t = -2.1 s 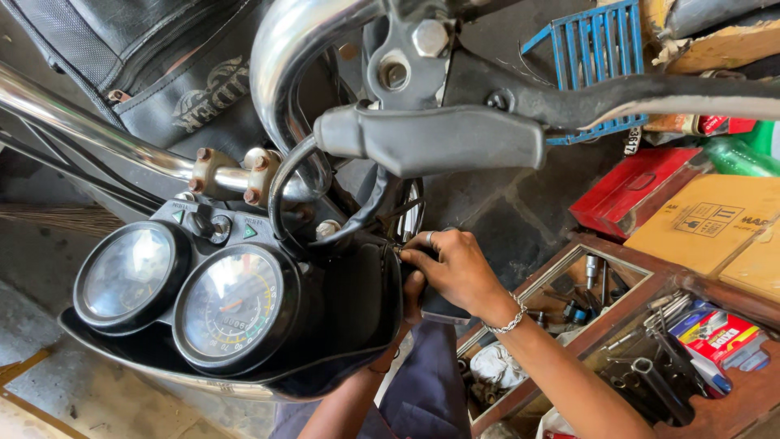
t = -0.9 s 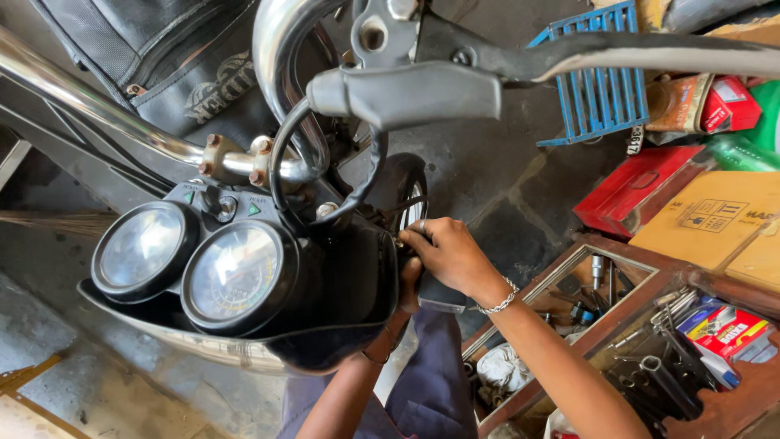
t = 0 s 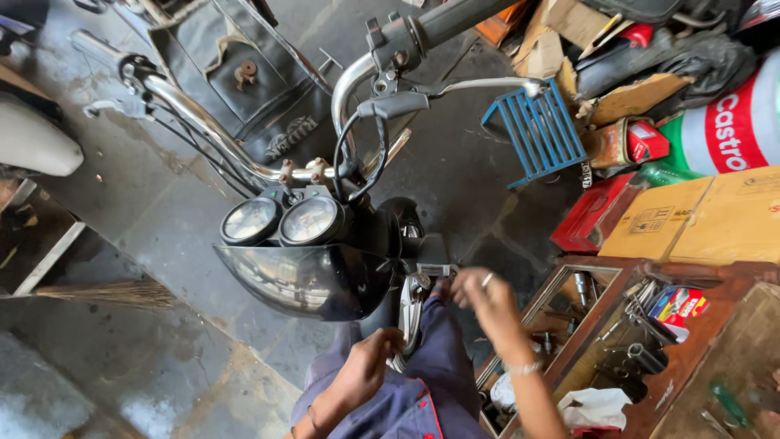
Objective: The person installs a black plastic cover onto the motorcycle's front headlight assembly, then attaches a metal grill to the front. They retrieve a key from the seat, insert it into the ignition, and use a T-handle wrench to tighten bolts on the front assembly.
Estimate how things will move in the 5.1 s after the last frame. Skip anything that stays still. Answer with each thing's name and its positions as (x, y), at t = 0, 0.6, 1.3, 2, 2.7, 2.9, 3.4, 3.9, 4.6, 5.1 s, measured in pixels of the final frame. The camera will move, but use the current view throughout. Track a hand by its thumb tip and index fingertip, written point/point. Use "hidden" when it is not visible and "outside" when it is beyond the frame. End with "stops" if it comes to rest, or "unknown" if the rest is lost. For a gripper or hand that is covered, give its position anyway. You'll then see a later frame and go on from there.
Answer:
left hand: (389, 344)/(403, 335) (332, 383)/(338, 320) (320, 309)/(350, 312) (319, 303)/(336, 286) (354, 289)/(355, 283) (369, 238)/(346, 228) (348, 248)/(329, 240) (352, 250)/(339, 246) (350, 254)/(340, 253) (345, 259)/(334, 256)
right hand: (463, 277)/(451, 281) (370, 389)/(356, 384) unknown

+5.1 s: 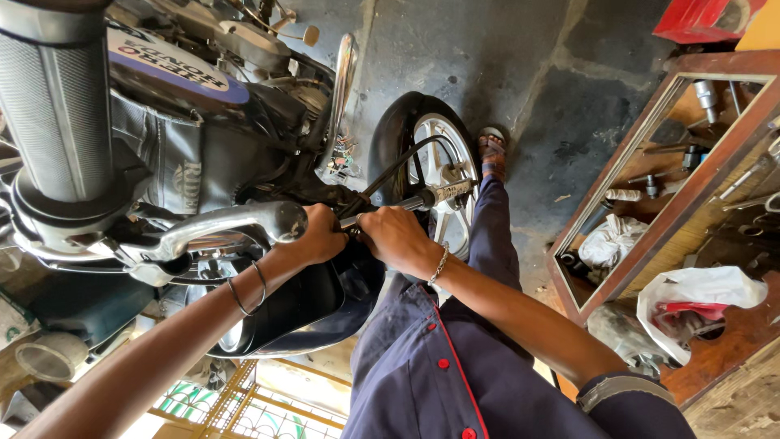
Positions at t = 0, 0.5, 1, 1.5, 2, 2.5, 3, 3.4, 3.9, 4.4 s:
left hand: (342, 239)/(332, 237) (342, 238)/(334, 234) (339, 233)/(329, 231) (341, 233)/(333, 231) (340, 229)/(330, 226) (340, 229)/(330, 227) (349, 230)/(332, 229) (339, 225)/(329, 223) (342, 224)/(331, 223) (374, 198)/(352, 186)
right hand: (363, 234)/(374, 232) (360, 231)/(373, 232) (360, 228)/(372, 226) (358, 228)/(369, 228) (358, 234)/(368, 228) (359, 231)/(369, 224) (355, 225)/(369, 226) (359, 229)/(364, 221) (352, 218)/(366, 222) (377, 209)/(377, 206)

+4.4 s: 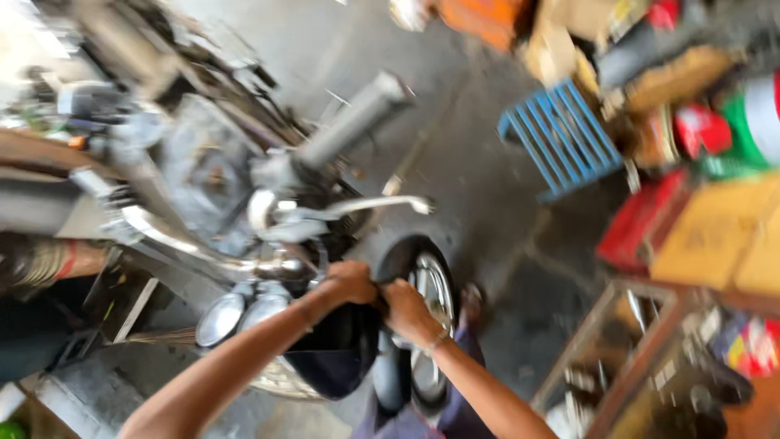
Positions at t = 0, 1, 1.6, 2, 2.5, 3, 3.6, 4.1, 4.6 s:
left hand: (378, 297)/(361, 283) (383, 291)/(366, 276) (373, 305)/(365, 292) (384, 273)/(382, 274) (369, 290)/(365, 291) (359, 302)/(361, 309) (377, 312)/(372, 312) (423, 182)/(412, 187) (241, 131)/(186, 143)
right hand: (381, 303)/(382, 301) (379, 296)/(383, 291) (375, 296)/(372, 293) (501, 305)/(496, 315) (552, 271)/(548, 279) (578, 214)/(574, 222) (501, 110)/(498, 121) (426, 40)/(428, 50) (378, 66)/(383, 69)

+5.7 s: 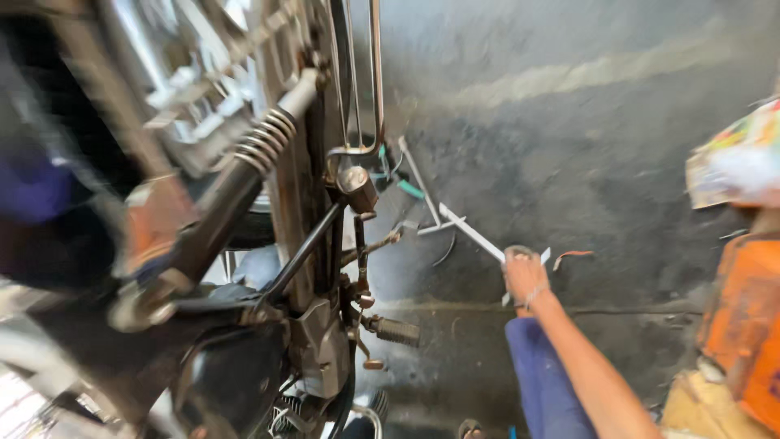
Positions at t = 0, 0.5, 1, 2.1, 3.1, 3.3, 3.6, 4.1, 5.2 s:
metal T-handle socket wrench: (487, 246) (495, 406) outside outside outside outside outside outside outside
left hand: (262, 285)/(153, 237) (327, 386)/(264, 374) unknown

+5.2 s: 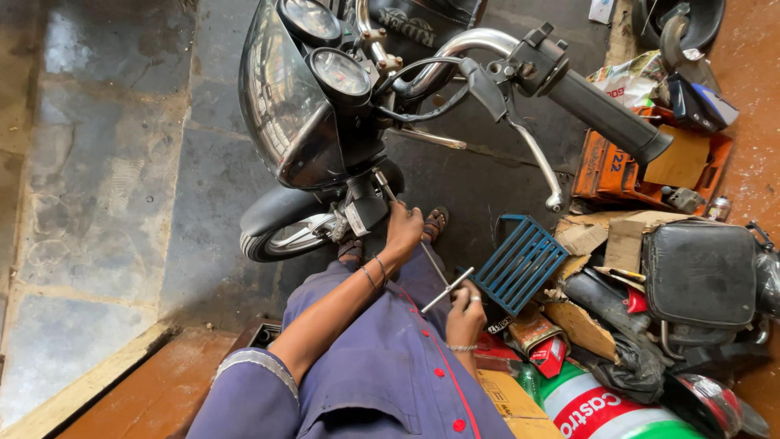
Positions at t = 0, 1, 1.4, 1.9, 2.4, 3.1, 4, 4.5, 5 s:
left hand: (417, 207)/(408, 204) (419, 197)/(409, 193) (416, 193)/(406, 189) (413, 194)/(405, 188) (409, 189)/(403, 189) (397, 203)/(416, 220) (404, 211)/(416, 235) (401, 207)/(414, 230) (404, 203)/(416, 226)
right hand: (461, 287)/(456, 285) (464, 276)/(450, 284) (463, 280)/(461, 279) (461, 280)/(448, 284) (458, 281)/(454, 284) (438, 301)/(457, 282) (435, 286)/(422, 282) (437, 303)/(454, 287) (454, 293)/(432, 293)

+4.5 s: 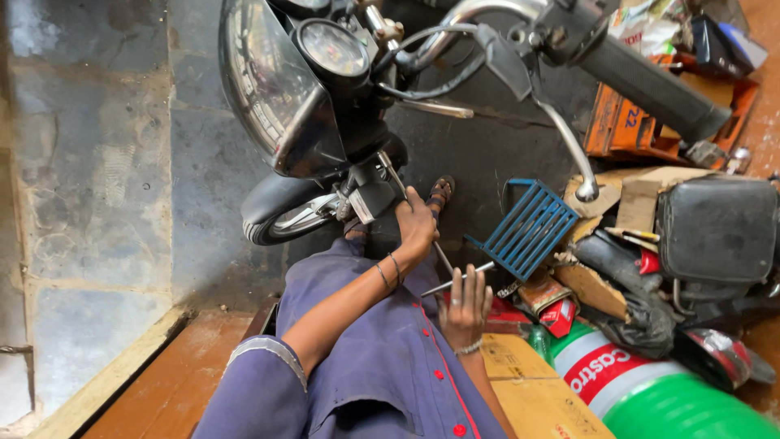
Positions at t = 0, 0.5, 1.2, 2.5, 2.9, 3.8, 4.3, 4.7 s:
left hand: (409, 186)/(424, 209) (412, 182)/(425, 205) (409, 180)/(424, 204) (408, 174)/(422, 196) (407, 172)/(421, 191) (396, 216)/(406, 227) (398, 207)/(411, 212) (400, 196)/(410, 209)
right hand: (452, 286)/(468, 267) (467, 270)/(444, 270) (467, 268)/(446, 275) (463, 269)/(462, 272) (458, 273)/(465, 264) (437, 261)/(430, 248) (434, 264)/(420, 259) (453, 265)/(441, 267)

